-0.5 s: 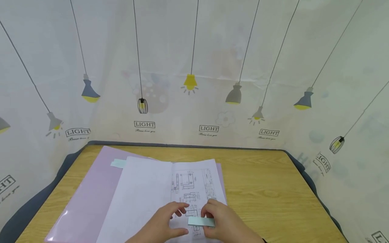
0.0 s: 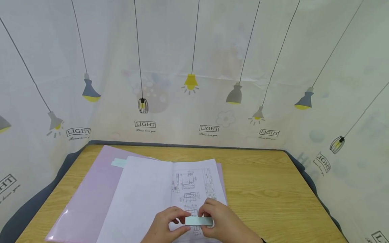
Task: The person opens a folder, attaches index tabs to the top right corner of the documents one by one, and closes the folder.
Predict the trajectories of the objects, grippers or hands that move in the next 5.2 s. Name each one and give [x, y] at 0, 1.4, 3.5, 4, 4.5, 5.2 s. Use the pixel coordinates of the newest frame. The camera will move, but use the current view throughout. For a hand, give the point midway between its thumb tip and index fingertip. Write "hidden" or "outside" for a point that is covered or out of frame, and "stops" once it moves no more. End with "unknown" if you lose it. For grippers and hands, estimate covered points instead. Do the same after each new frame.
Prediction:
light blue sticky tab pad: [199, 221] [192, 218] hidden hidden hidden hidden
light blue index tab: hidden [194, 217] [207, 197] [207, 197] [211, 197] [214, 196]
right hand: [201, 218] [200, 210] [211, 195] [212, 194] [216, 191] [216, 191]

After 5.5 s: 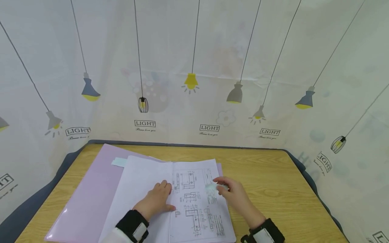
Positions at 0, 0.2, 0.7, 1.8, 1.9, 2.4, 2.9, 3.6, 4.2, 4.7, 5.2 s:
light blue index tab: [213, 188] [212, 182] [214, 165] [212, 168] [212, 168] [211, 169] [212, 169] [213, 170] [217, 171] stops
left hand: [176, 197] [176, 197] [176, 198] [175, 197] [175, 197] [175, 198] [175, 198] [175, 198] [176, 198] [178, 196] [202, 185]
right hand: [215, 181] [214, 175] [215, 162] [215, 165] [215, 165] [214, 167] [216, 165] [216, 168] [220, 171] stops

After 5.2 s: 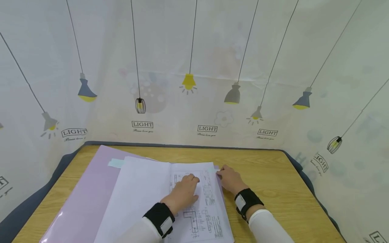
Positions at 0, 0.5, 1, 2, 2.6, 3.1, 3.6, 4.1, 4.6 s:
left hand: [199, 185] [208, 180] [209, 178] [211, 176] [210, 177] [189, 186] [167, 201] stops

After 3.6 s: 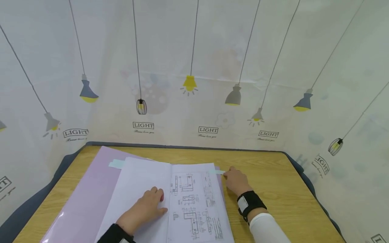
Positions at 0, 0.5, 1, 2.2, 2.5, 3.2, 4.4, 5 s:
light blue index tab: [218, 172] [218, 172] [218, 172] [218, 172] [218, 172] [218, 172] hidden [122, 162]
white technical drawing page: [196, 201] [196, 201] [196, 201] [196, 201] [196, 201] [196, 201] [178, 191] [142, 196]
left hand: [168, 202] [168, 204] [169, 204] [172, 205] [188, 224] [191, 234] [170, 190] [121, 208]
right hand: [225, 173] [225, 174] [225, 172] [225, 195] stops

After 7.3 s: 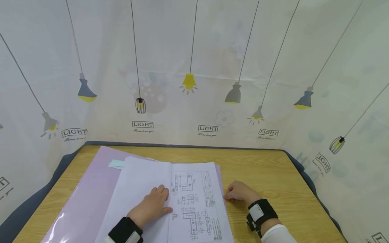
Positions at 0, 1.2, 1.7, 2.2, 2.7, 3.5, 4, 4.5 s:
light blue sticky tab pad: hidden hidden hidden hidden [197, 225] [194, 218] stops
left hand: [172, 201] [173, 201] [173, 202] [173, 202] [176, 206] [187, 216] stops
right hand: [225, 194] [194, 235] outside outside [200, 222] [196, 215] [196, 212] [197, 206]

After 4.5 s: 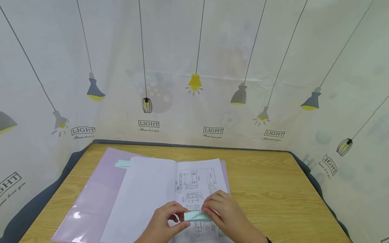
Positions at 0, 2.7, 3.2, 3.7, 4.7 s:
light blue index tab: [197, 215] [209, 191] [211, 189] [216, 192] [217, 168]
right hand: [202, 205] [216, 187] [218, 186] [219, 186] [218, 164]

